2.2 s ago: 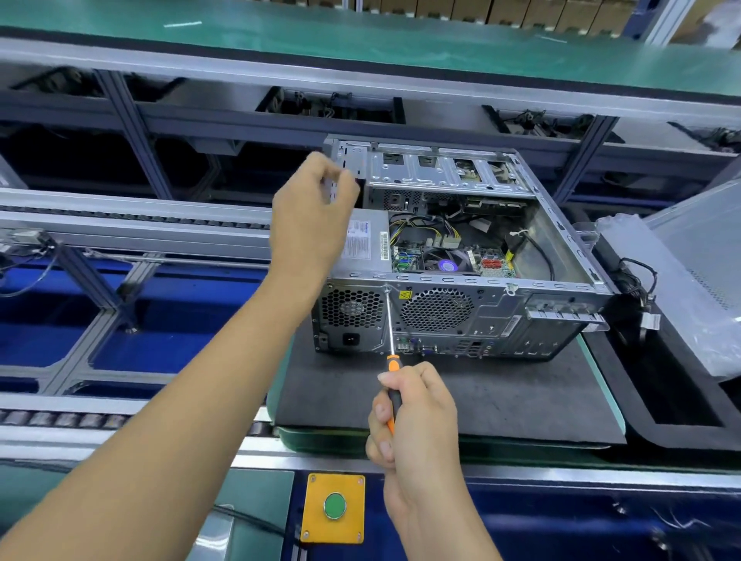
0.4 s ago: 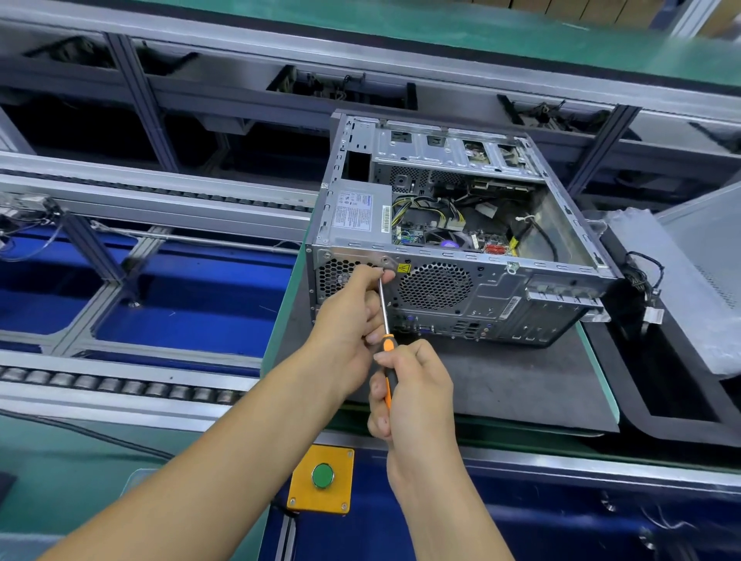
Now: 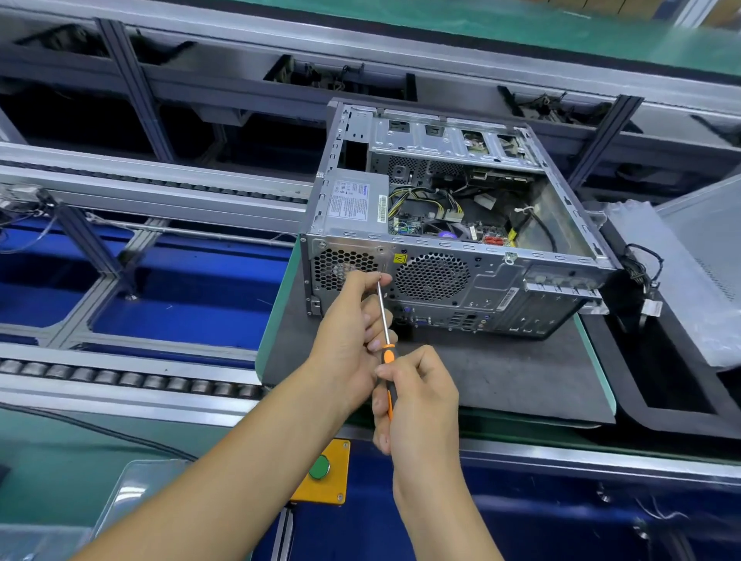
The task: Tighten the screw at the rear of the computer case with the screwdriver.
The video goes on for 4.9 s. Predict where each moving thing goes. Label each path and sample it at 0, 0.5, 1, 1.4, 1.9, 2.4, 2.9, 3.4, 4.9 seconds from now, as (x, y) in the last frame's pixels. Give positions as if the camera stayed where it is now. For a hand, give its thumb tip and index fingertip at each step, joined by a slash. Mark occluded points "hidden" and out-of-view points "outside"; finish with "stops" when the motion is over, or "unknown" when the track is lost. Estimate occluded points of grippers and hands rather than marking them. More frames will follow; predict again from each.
orange and black screwdriver: (388, 355) (396, 393) (399, 391) (403, 385) (402, 391) (386, 397) (386, 390) (382, 378) (381, 439)
open computer case: (448, 220) (448, 220) (448, 220) (448, 220) (448, 220) (448, 220) (448, 220) (450, 222) (449, 246)
small silver screw: (379, 280) (383, 317) (384, 316) (386, 313) (384, 322) (371, 327) (373, 326) (368, 322) (365, 364)
left hand: (385, 279)/(394, 284) (391, 316)/(395, 323) (389, 315)/(397, 319) (391, 314)/(391, 320) (387, 325)/(390, 331) (371, 327)/(383, 338) (414, 196)/(390, 149) (433, 244)/(378, 222) (339, 352)/(329, 356)
right hand: (382, 370)/(390, 386) (389, 411)/(403, 429) (394, 406)/(408, 425) (399, 404)/(410, 418) (399, 408)/(412, 422) (381, 415)/(393, 428) (384, 407)/(390, 417) (382, 393)/(387, 402) (380, 456)/(384, 474)

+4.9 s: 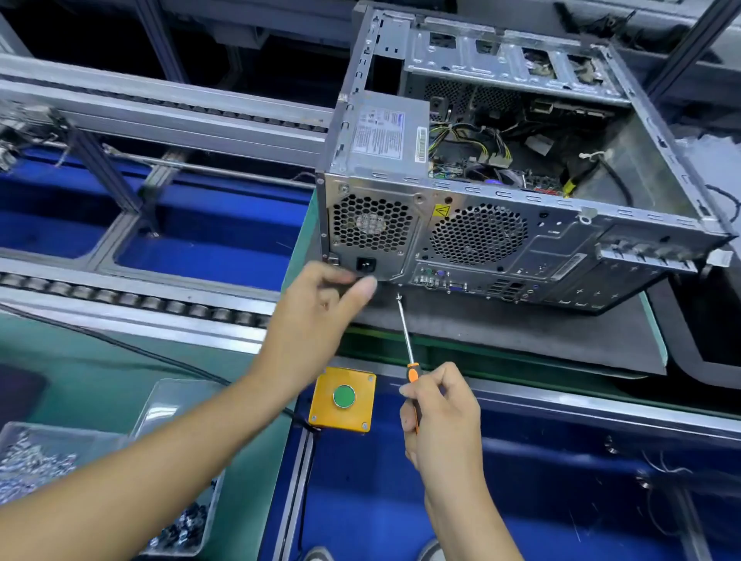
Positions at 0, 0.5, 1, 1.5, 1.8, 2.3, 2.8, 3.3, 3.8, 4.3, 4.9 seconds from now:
orange and black screwdriver: (413, 372) (405, 369) (407, 371) (407, 373) (405, 375) (398, 366) (403, 367) (406, 361) (401, 355) stops
left hand: (373, 280)/(361, 285) (385, 283)/(398, 288) (397, 290)/(410, 304) (392, 294)/(403, 313) (396, 294)/(408, 309) (394, 289)/(410, 311) (396, 289)/(409, 296) (398, 298)/(400, 312) (401, 315)/(395, 313) stops
right hand: (410, 389)/(417, 405) (400, 388)/(412, 404) (402, 388)/(410, 406) (409, 387)/(416, 405) (396, 394)/(410, 409) (387, 388)/(400, 403) (392, 387)/(405, 405) (396, 379)/(407, 394) (392, 372)/(400, 386) (396, 372)/(397, 383) (397, 368)/(400, 383)

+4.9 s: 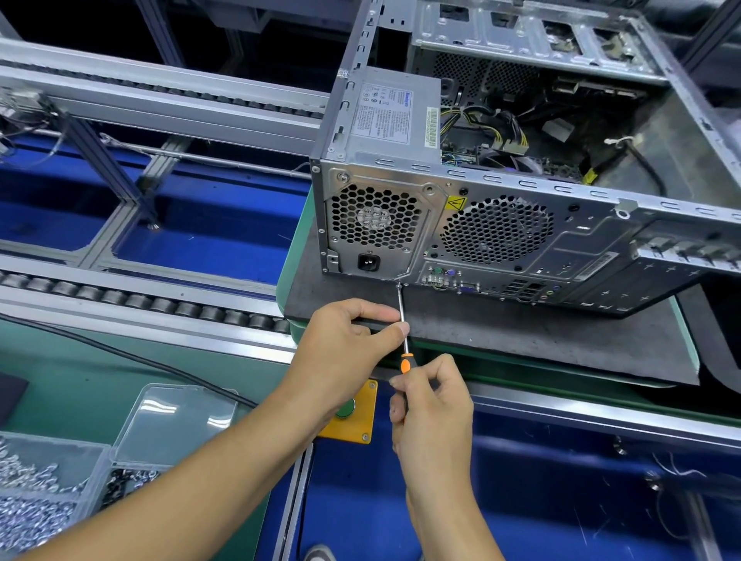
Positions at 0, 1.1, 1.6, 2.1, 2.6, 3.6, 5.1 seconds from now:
orange and black screwdriver: (406, 363) (404, 358) (397, 358) (388, 356) (394, 354) (399, 355) (389, 354)
left hand: (405, 319)/(399, 314) (389, 336)/(364, 360) (399, 398)/(405, 431) (415, 424)/(394, 419) (407, 404)/(416, 407) (394, 377)/(408, 430) (387, 374)/(410, 398)
right hand: (401, 376)/(404, 394) (401, 369)/(392, 382) (396, 372)/(362, 373) (377, 370)/(373, 387) (383, 363)/(381, 370) (400, 357)/(374, 360) (438, 54)/(428, 99)

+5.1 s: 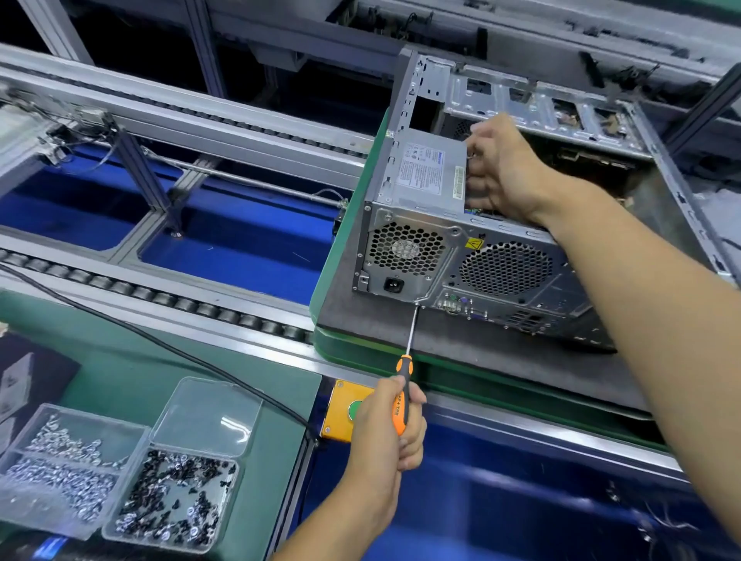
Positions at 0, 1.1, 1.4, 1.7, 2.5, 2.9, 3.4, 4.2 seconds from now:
left hand: (403, 384)/(422, 406) (416, 380)/(407, 409) (392, 367)/(429, 399) (400, 371)/(414, 399) (415, 358)/(419, 402) (413, 364)/(387, 395) (422, 365)/(399, 394) (427, 352)/(412, 384)
right hand: (467, 126)/(455, 157) (445, 164)/(449, 170) (443, 164)/(451, 168) (442, 163)/(450, 167) (442, 167)/(458, 173) (442, 164)/(452, 176) (443, 161)/(448, 165) (440, 162)/(451, 167)

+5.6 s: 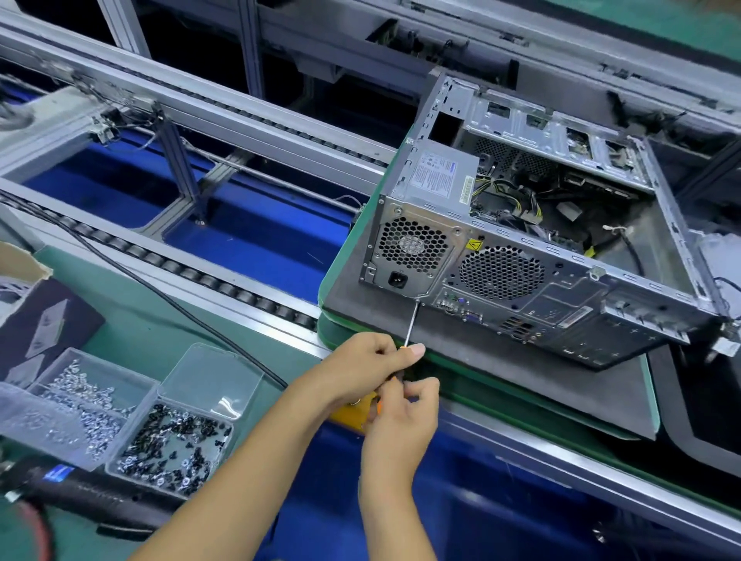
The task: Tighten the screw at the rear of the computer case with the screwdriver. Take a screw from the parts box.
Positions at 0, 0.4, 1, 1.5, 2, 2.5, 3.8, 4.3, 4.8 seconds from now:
orange and black screwdriver: (403, 359) (401, 359) (403, 356) (408, 356) (391, 379) (389, 398) (543, 336) outside (719, 325)
left hand: (425, 344)/(395, 374) (407, 347)/(393, 385) (364, 364)/(387, 353) (371, 339)/(371, 345) (360, 328)/(365, 331) (350, 327)/(355, 327) (504, 215)/(496, 232) outside/(737, 220) (651, 278)/(658, 274)

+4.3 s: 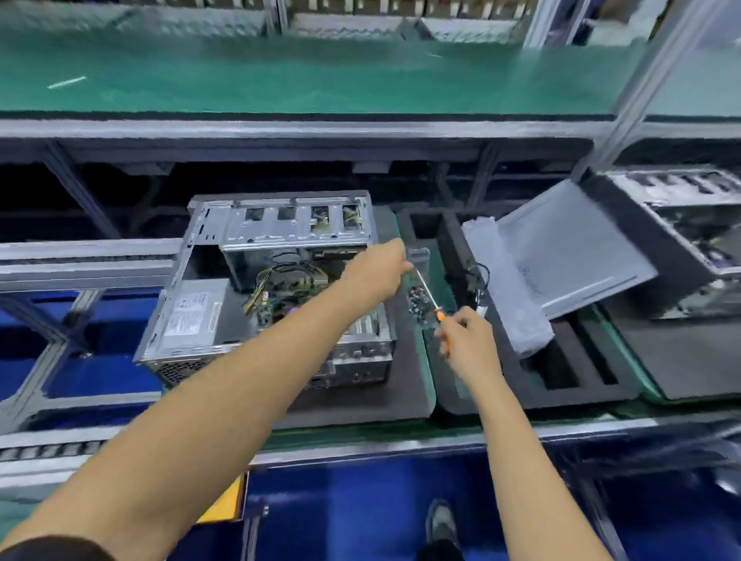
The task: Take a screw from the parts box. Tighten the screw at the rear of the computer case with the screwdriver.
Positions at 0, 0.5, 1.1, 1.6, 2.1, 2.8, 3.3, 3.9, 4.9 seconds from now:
orange and black screwdriver: (440, 315) (463, 306) (459, 311) (459, 312) (459, 312) (459, 311) (457, 313) (422, 255) (169, 324)
small silver screw: hidden hidden hidden hidden hidden hidden (426, 281) (371, 221) (147, 254)
left hand: (406, 264)/(395, 266) (412, 291)/(414, 286) (408, 292)/(410, 297) (414, 307)/(412, 302) (419, 311)/(417, 306) (422, 293)/(408, 301) (422, 279)/(416, 289) (359, 209)/(363, 225) (151, 341)/(135, 365)
right hand: (442, 322)/(450, 339) (465, 309)/(474, 320) (464, 322)/(472, 322) (464, 324)/(473, 322) (465, 323)/(471, 323) (465, 325)/(474, 323) (464, 326)/(473, 323) (431, 268)/(418, 255) (154, 346)/(154, 350)

